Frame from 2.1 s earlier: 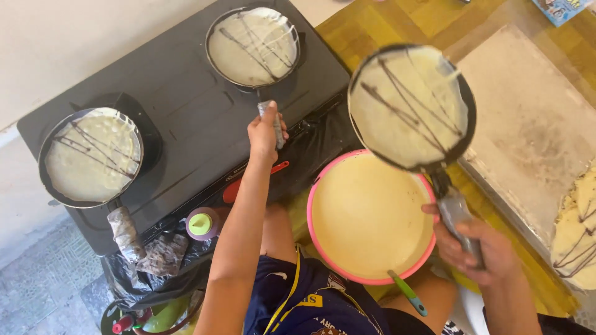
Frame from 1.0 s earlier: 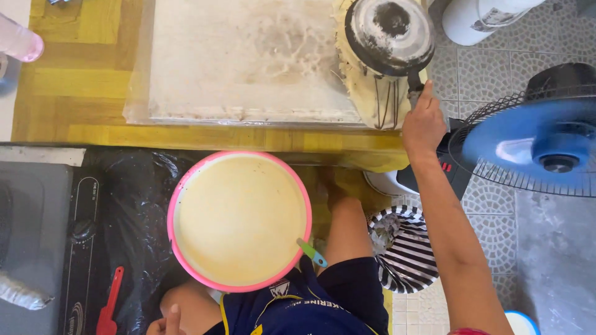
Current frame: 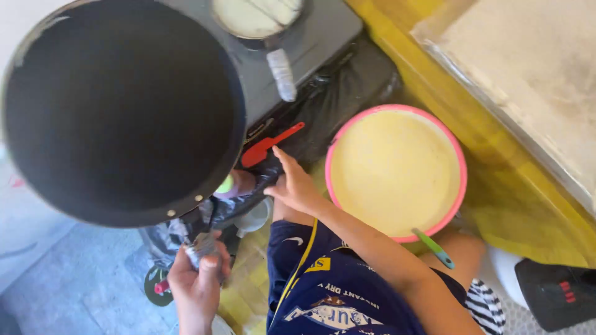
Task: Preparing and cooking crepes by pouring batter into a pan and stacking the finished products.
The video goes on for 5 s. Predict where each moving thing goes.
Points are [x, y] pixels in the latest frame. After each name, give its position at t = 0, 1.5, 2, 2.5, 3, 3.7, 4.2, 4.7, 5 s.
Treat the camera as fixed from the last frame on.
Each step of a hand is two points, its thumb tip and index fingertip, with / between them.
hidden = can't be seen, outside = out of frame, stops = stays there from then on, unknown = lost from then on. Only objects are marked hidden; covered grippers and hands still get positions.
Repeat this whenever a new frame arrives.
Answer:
black frying pan with wrapped handle: [124, 112] [417, 192] [137, 131] [243, 128] [373, 165] [396, 157] [381, 139] [387, 121] [431, 145]
squeeze bottle with green cap: [235, 183] [487, 267] [331, 107] [318, 99] stops
ladle with green handle: [429, 245] [429, 245] [435, 232] [440, 221] [445, 210] [456, 201] [470, 165] [462, 186] [464, 190]
left hand: [211, 255]/[215, 236] [367, 251]/[354, 259] [195, 242]/[204, 247] [256, 246]/[255, 258] [332, 224]/[318, 235] [353, 194]/[343, 205] [344, 184]/[341, 202] [365, 204]/[363, 214] [381, 195]/[375, 214]
right hand: [267, 191]/[275, 148] [452, 264]/[482, 246] [312, 115]/[340, 88] [361, 163]/[372, 145] [471, 222]/[472, 224] [507, 253]/[504, 227] [517, 227]/[516, 199] [529, 258]/[523, 231] [520, 254]/[516, 228]

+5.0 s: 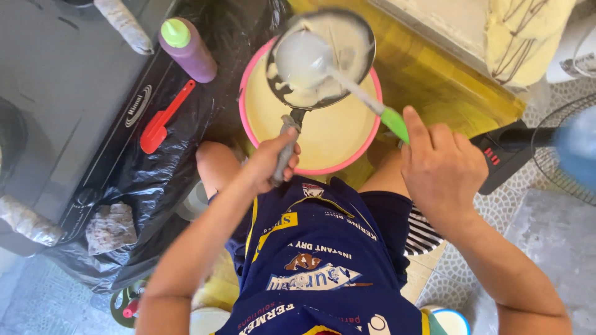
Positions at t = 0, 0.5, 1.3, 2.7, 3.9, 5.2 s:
black frying pan with wrapped handle: [320, 60] [338, 109] [343, 87] [329, 98] [348, 104] outside
black frying pan with wrapped handle: [23, 219] [23, 219] [23, 219] [23, 219] [23, 219] [315, 60]
ladle with green handle: [356, 90] [377, 101] [436, 123] [362, 141] [360, 168] [360, 168]
crepe with chocolate stripes: outside outside outside outside outside [311, 59]
left hand: [293, 130]/[296, 151] [306, 162]/[293, 178] [304, 178]/[298, 188] [270, 153]/[250, 159] [287, 163]/[285, 170] outside/[22, 203]
right hand: [418, 133]/[408, 109] [414, 145]/[421, 120] [502, 189]/[494, 162] [387, 168]/[386, 154] [175, 220]/[170, 225] [380, 176]/[345, 160]

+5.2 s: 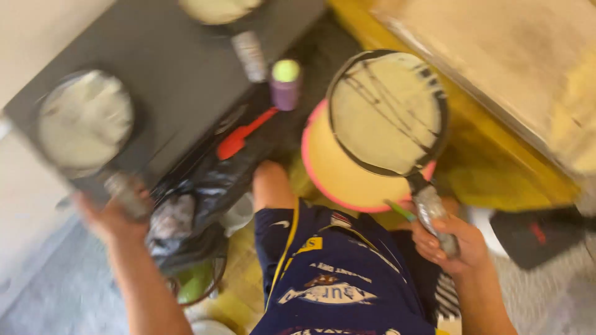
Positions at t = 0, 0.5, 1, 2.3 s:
black frying pan with wrapped handle: [86, 123] [244, 53] stops
black frying pan with wrapped handle: [387, 113] outside outside [260, 149]
squeeze bottle with green cap: [286, 85] [286, 85] [286, 85] [338, 79]
crepe with chocolate stripes: [386, 112] outside [574, 113] [574, 113]
right hand: [435, 225]/[401, 203] [580, 182]/outside outside [324, 98]/[347, 68]

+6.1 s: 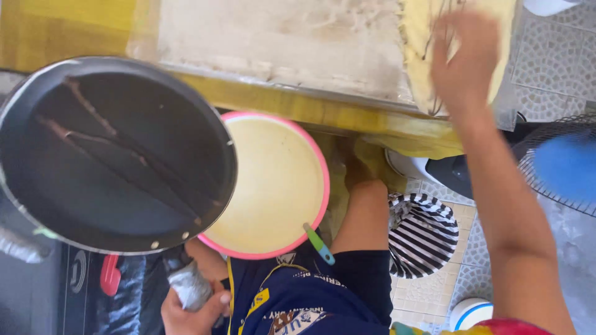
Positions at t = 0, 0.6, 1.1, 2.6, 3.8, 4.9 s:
black frying pan with wrapped handle: [116, 154] [174, 235] [190, 213] [229, 210] [222, 218] [210, 266]
ladle with green handle: [317, 242] [314, 196] [317, 195] [259, 226] [322, 195] [318, 220]
left hand: [225, 289]/[201, 285] [208, 295]/[206, 318] [200, 274]/[187, 282] [231, 252]/[241, 264] [205, 284]/[183, 293] [169, 321]/[167, 321]

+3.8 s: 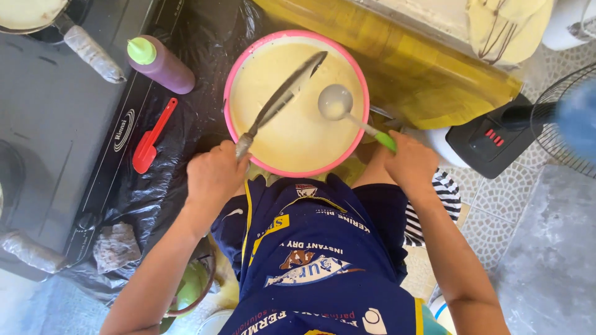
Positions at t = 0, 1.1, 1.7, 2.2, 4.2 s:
black frying pan with wrapped handle: [28, 11] [28, 11] [28, 11] outside outside
black frying pan with wrapped handle: [291, 88] [293, 97] [264, 93] [262, 90] [116, 46]
ladle with green handle: [359, 123] [342, 157] hidden hidden [351, 162]
crepe with chocolate stripes: [28, 10] [28, 10] [28, 10] outside outside
left hand: [252, 159]/[230, 163] [232, 157]/[225, 164] [261, 163]/[257, 169] [263, 170]/[265, 178] [189, 115]/[163, 79]
right hand: [391, 152]/[392, 135] [347, 167]/[349, 158] [112, 121]/[98, 85] [83, 85]/[102, 61] [519, 38]/[552, 15]

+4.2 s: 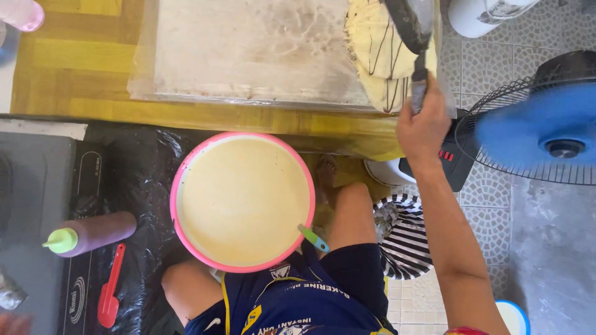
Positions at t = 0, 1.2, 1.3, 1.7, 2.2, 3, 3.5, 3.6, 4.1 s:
black frying pan with wrapped handle: [410, 19] [160, 168] [162, 165] [198, 144] outside outside outside outside outside
crepe with chocolate stripes: [382, 39] [391, 38] [391, 36] [390, 33] [404, 39] [391, 40] [386, 50] [386, 47] [379, 41]
left hand: [107, 311]/[73, 287] [230, 271]/[230, 268] [234, 269]/[233, 267] [266, 248]/[253, 241] [384, 62]/[358, 40] [369, 54]/[357, 41] [372, 11]/outside [372, 12]/outside [347, 49]/[332, 37]
right hand: [404, 104]/[420, 82] [382, 77]/[380, 80] [383, 74]/[379, 76] [390, 59]/[387, 57] [390, 56]/[390, 55] [399, 40]/[397, 38] [387, 12]/[384, 14] [390, 10]/[386, 10] [396, 5]/outside

